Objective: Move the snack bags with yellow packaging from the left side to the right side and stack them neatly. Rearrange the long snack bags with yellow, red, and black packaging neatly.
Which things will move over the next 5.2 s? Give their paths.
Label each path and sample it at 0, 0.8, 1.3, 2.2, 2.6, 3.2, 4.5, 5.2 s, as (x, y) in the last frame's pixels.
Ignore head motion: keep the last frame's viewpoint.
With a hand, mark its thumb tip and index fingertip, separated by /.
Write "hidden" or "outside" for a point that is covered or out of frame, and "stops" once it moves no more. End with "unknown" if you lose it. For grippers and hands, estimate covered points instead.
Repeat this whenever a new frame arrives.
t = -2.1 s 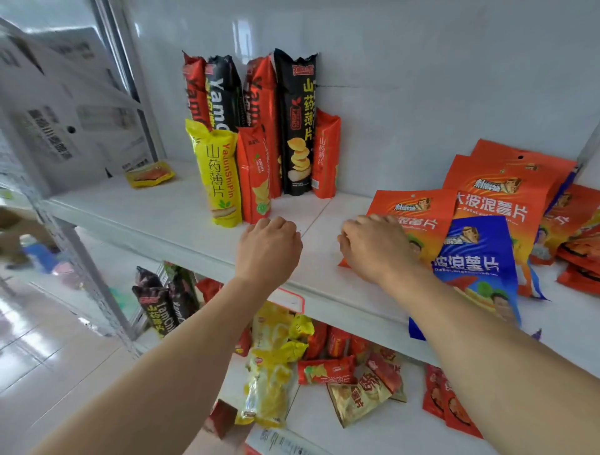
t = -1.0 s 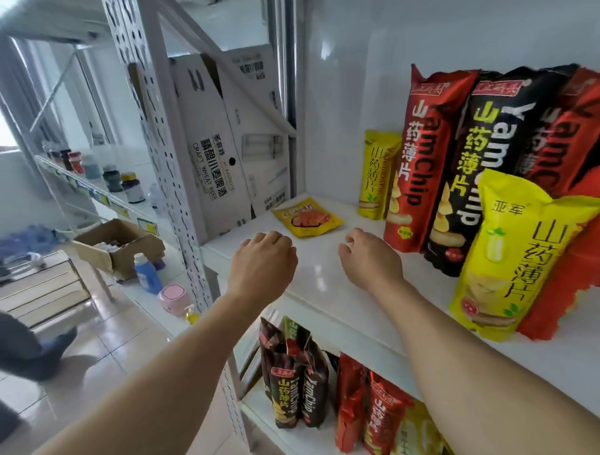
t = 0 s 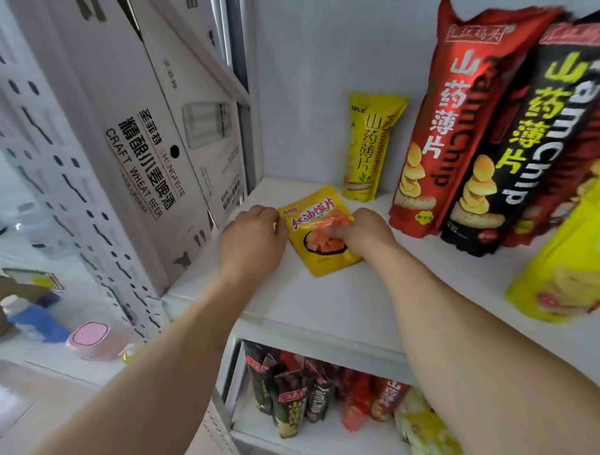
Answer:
flat yellow snack packet: (321, 231) outside outside outside outside hidden hidden hidden
small yellow yam chip bag: (567, 263) (567, 263) (567, 263) (567, 263) (567, 263) (567, 263) (456, 219) (293, 165)
small orange-red yam chip bag: outside outside outside outside outside outside (518, 211) (331, 160)
left hand: (278, 215)/(272, 219) outside outside outside outside outside (456, 270)/(428, 238) (302, 202)/(286, 185)
right hand: (322, 226)/(345, 227) outside outside outside outside outside (522, 229)/(496, 209) (329, 175)/(331, 167)

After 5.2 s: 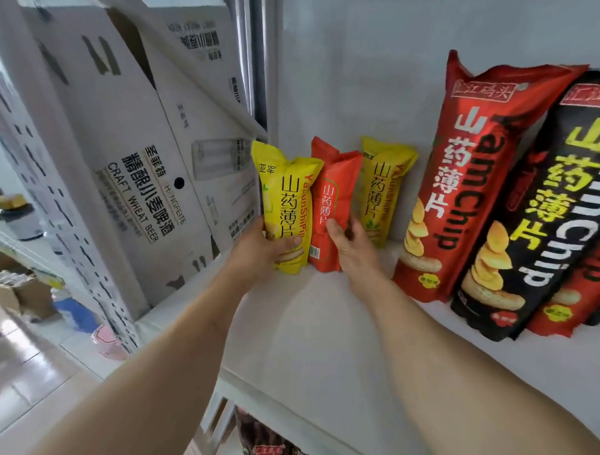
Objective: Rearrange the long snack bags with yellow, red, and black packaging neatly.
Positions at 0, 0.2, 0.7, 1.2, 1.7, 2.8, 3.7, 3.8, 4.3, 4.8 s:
small yellow yam chip bag: (286, 206) (279, 191) (277, 184) (296, 193) (296, 193) hidden hidden hidden hidden hidden
small orange-red yam chip bag: (331, 205) (321, 192) (327, 184) (327, 184) (327, 184) (327, 184) (327, 184) (327, 184) (327, 184) hidden
tall red YamChip bag: (464, 178) (464, 178) (464, 178) (465, 179) (433, 186) (246, 168) stops
tall black YamChip bag: (544, 206) (544, 206) (544, 206) (599, 214) (547, 206) (321, 148) stops
small dark red yam chip bag: hidden hidden hidden hidden hidden (478, 232) (500, 225) (493, 230) (366, 247) (323, 240)
tall red YamChip bag: (574, 291) (574, 291) (574, 291) (574, 291) (574, 291) (574, 291) outside outside (456, 189) (391, 179)
left hand: (296, 244)/(284, 224) (291, 225)/(281, 207) (305, 225)/(276, 203) (456, 243)/(410, 216) (444, 266)/(412, 230) (347, 245)/(338, 223) (518, 246)/(469, 213) (514, 254)/(462, 221) (392, 277)/(334, 230) (353, 268)/(281, 224)
right hand: (324, 220)/(334, 211) (314, 212)/(323, 202) (334, 244)/(344, 239) (517, 278)/(549, 271) (458, 284)/(490, 262) (357, 258)/(371, 247) (563, 249)/outside (561, 247)/outside (420, 234)/(442, 221) (369, 222)/(391, 207)

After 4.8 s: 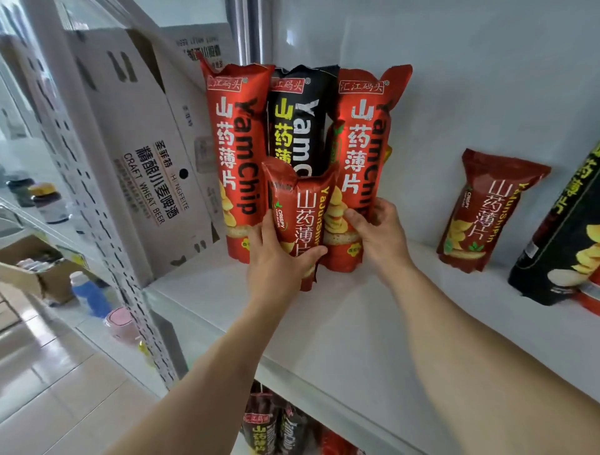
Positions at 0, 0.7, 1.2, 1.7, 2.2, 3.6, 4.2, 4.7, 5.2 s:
small dark red yam chip bag: (485, 212) (485, 212) (480, 208) (416, 212) (397, 200) (398, 181) stops
tall black YamChip bag: (567, 235) (567, 235) outside (562, 187) (528, 187) (455, 155) stops
small orange-red yam chip bag: (592, 293) (592, 293) (592, 293) (592, 293) (592, 293) (592, 293) outside (511, 235) (408, 246)
left hand: (325, 245)/(267, 208) (474, 249)/(435, 208) (499, 246)/(446, 214) (432, 248)/(390, 224) (410, 233)/(371, 217) (469, 276)/(456, 261) (495, 276)/(474, 275) (419, 268)/(410, 265) (322, 279)/(315, 257)
right hand: (342, 207)/(366, 196) (536, 223)/(563, 212) (584, 176)/outside (516, 179)/(572, 162) (477, 199)/(527, 175) (537, 247)/(580, 238) (564, 258)/outside (454, 266)/(510, 261) (364, 285)/(440, 274)

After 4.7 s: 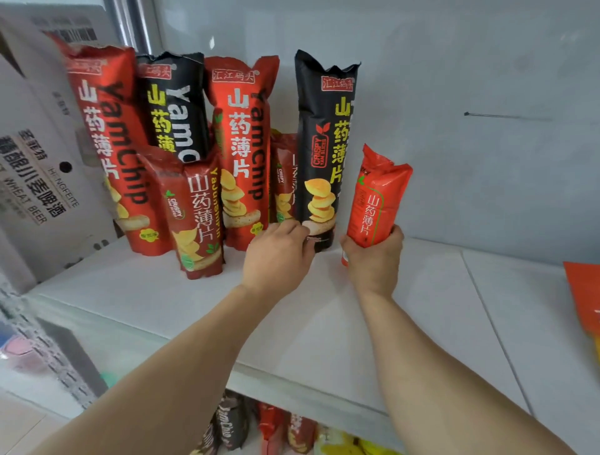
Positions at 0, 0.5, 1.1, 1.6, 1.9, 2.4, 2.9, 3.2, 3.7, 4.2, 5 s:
tall red YamChip bag: (116, 150) (116, 150) (116, 150) (116, 150) (116, 150) (116, 150) (122, 156) (127, 159) (129, 163) (111, 153) (39, 108)
small dark red yam chip bag: (192, 213) (192, 213) (201, 209) (225, 207) (224, 205) (223, 211) stops
tall red YamChip bag: (243, 152) (243, 152) (243, 152) (243, 152) (243, 152) (243, 152) (236, 133) (255, 137) (262, 138) (258, 119) (209, 2)
small orange-red yam chip bag: (375, 202) (287, 218) (277, 217) (286, 205) (280, 205) (270, 212) stops
left hand: (307, 237)/(302, 236) (216, 255)/(208, 236) (222, 244)/(197, 221) (241, 241)/(225, 220) (243, 241)/(222, 219) (188, 194)/(181, 188) (104, 93)/(74, 76) (120, 104)/(79, 82) (128, 113)/(76, 77) (110, 99)/(34, 50) (28, 52)/outside
right hand: (337, 232)/(380, 224) (260, 258)/(323, 240) (250, 251)/(303, 224) (253, 255)/(310, 221) (245, 256)/(306, 221) (262, 204)/(305, 179) (166, 40)/(222, 18) (204, 62)/(264, 48) (216, 96)/(257, 63) (217, 66)/(265, 20) outside

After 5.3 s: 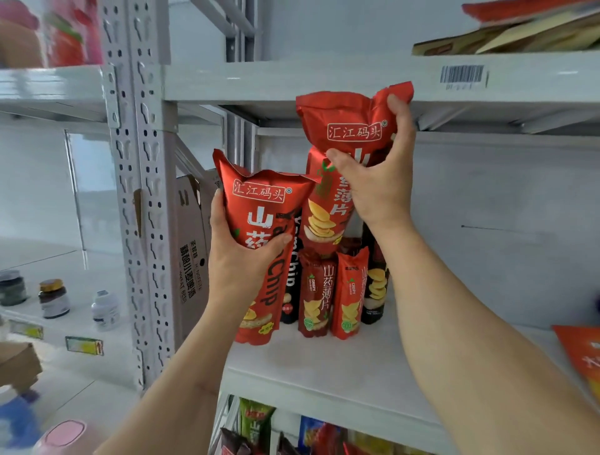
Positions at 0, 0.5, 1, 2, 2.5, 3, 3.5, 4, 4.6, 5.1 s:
tall red YamChip bag: (262, 249) (351, 312) (466, 323) (471, 292) (461, 290) (490, 292) (488, 285) (478, 275) (475, 270) (480, 273)
tall red YamChip bag: (339, 178) (424, 234) (502, 278) (484, 282) (485, 281) (511, 218) (513, 217) (495, 212) (491, 210) (452, 258)
left hand: (290, 235)/(223, 189) (394, 290)/(312, 229) (511, 299)/(425, 251) (500, 272)/(435, 243) (493, 349)/(447, 311) (518, 340)/(464, 315) (502, 332)/(464, 315) (490, 319)/(459, 305) (493, 314)/(453, 307) (421, 333)/(410, 322)
right hand: (332, 150)/(387, 104) (438, 186)/(503, 137) (513, 231)/(557, 195) (488, 245)/(529, 229) (512, 290)/(512, 285) (523, 308)/(491, 306) (500, 317)/(499, 305) (486, 306)/(483, 299) (476, 304)/(475, 300) (453, 337)/(455, 337)

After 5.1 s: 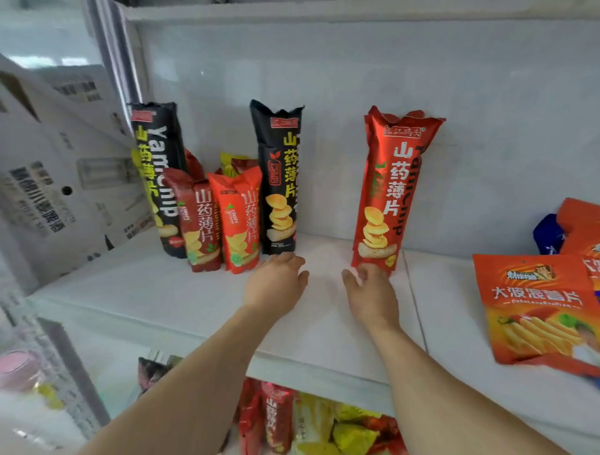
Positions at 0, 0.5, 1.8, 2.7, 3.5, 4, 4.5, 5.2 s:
tall black YamChip bag: (161, 178) (161, 178) (168, 178) (145, 177) (187, 171) (274, 214) (289, 212) (312, 208)
tall black YamChip bag: (278, 178) (278, 178) (283, 181) (305, 189) (326, 199) (331, 199) (337, 199) (351, 175)
left hand: (306, 265)/(303, 253) (238, 248)/(235, 244) (171, 198)/(159, 192) (171, 218)/(138, 193) (221, 250)/(169, 206) (286, 272)/(256, 232) (299, 280)/(279, 239) (299, 269)/(302, 255)
right hand: (345, 268)/(355, 269) (267, 227)/(281, 223) (266, 203)/(286, 197) (280, 222)/(309, 203) (298, 236)/(345, 212) (293, 257)/(326, 230) (305, 258)/(318, 241) (301, 274)/(336, 246)

